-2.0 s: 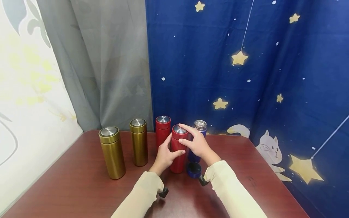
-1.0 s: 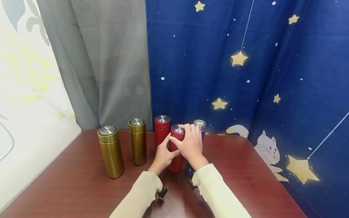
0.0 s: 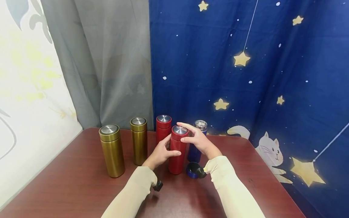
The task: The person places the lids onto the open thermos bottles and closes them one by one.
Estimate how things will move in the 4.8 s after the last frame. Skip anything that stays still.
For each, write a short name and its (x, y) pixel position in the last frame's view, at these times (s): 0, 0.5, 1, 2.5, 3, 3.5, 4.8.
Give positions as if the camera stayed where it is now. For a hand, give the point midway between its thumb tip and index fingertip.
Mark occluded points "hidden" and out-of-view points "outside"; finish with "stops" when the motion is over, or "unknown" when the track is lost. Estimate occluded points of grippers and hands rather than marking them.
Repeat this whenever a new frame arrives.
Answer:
right hand: (177, 131) (174, 132) (174, 131) (172, 132) (172, 131) (172, 130) (184, 145)

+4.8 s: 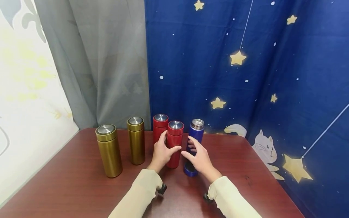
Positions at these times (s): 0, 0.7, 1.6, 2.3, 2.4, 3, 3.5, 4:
blue lid with black top: (190, 170) (190, 170) (190, 170) (191, 168) (191, 168) (192, 168) (193, 168) (198, 168)
left hand: (171, 138) (171, 138) (169, 140) (166, 142) (165, 143) (168, 149) (172, 152) (179, 155)
right hand: (182, 144) (183, 154) (184, 162) (185, 168) (185, 168) (186, 169) (188, 168) (193, 167)

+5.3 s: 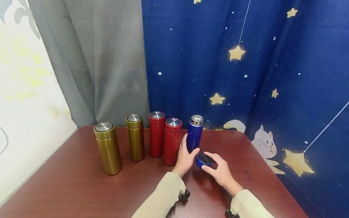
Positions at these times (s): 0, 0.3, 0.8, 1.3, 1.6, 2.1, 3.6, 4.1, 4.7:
blue thermos bottle: (194, 136) (194, 136) (194, 136) (194, 137) (194, 139) (195, 142) (196, 147) stops
blue lid with black top: (204, 160) (205, 160) (204, 160) (205, 158) (206, 156) (208, 151) (209, 131) (202, 126) (199, 128)
left hand: (189, 141) (188, 141) (189, 138) (190, 140) (190, 142) (191, 144) (192, 149) stops
right hand: (200, 160) (202, 160) (201, 159) (202, 156) (203, 154) (205, 149) (207, 129) (199, 125) (195, 127)

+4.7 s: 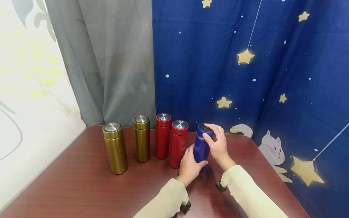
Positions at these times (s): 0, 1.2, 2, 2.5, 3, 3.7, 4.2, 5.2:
left hand: (198, 152) (200, 140) stops
right hand: (201, 130) (202, 132) (199, 130) (200, 131) (207, 131) (209, 132) (204, 132) (200, 132)

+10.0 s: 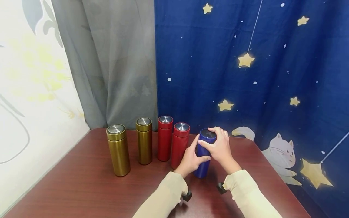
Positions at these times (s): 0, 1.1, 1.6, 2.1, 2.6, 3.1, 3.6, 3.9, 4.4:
right hand: (201, 135) (202, 137) (200, 136) (202, 136) (201, 136) (200, 134) (201, 132) (204, 132) (209, 139)

